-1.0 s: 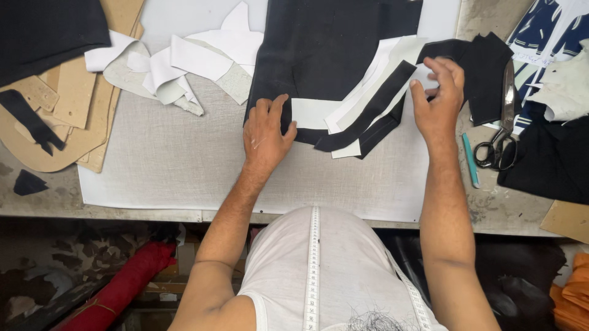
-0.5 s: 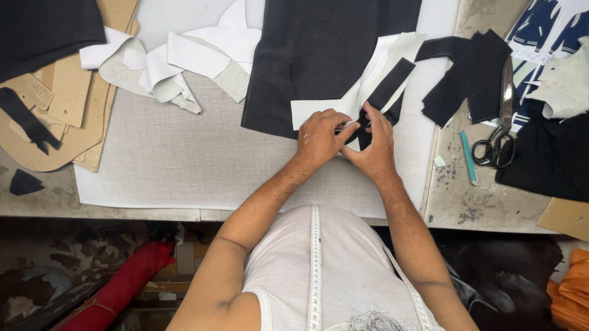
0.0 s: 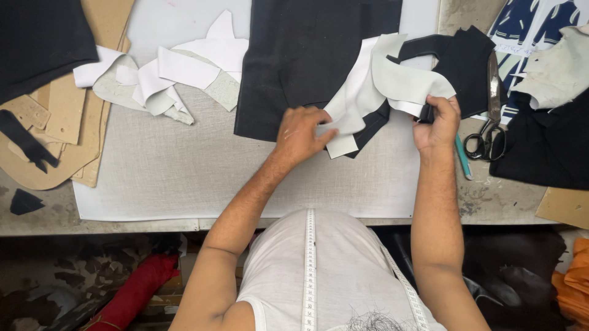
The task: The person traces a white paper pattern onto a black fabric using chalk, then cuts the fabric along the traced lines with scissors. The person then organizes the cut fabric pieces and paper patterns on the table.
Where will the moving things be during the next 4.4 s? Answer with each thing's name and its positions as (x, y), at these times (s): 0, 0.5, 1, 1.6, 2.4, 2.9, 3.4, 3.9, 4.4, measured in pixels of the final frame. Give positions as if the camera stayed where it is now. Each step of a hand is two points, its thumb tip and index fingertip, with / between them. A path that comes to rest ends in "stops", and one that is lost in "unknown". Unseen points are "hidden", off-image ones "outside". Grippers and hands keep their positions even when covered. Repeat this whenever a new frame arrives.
large folded black fabric: (315, 57) (315, 57) (315, 57) (315, 57) (315, 57) (315, 57) (340, 60) (311, 78) (340, 54)
curved white pattern pieces: (354, 97) (362, 90) (353, 86) (357, 81) (319, 124) (312, 166) (318, 105) hidden hidden
black and white curved strips: (410, 85) (438, 73) (366, 103) (362, 102) hidden hidden hidden hidden hidden
left hand: (338, 134)/(332, 127) (328, 121)/(322, 110) (326, 102)/(322, 88) (342, 118)/(336, 93) (317, 124)/(314, 133) (309, 157)/(311, 138) (313, 105)/(304, 67) (303, 52)/(319, 54) (314, 73)/(270, 44)
right hand: (432, 99)/(438, 84) (462, 83)/(460, 66) (332, 134)/(337, 98) (358, 139)/(344, 121) (378, 118)/(385, 100) (322, 155)/(324, 141) (390, 104)/(418, 82) (344, 81)/(354, 54) (357, 37)/(359, 19)

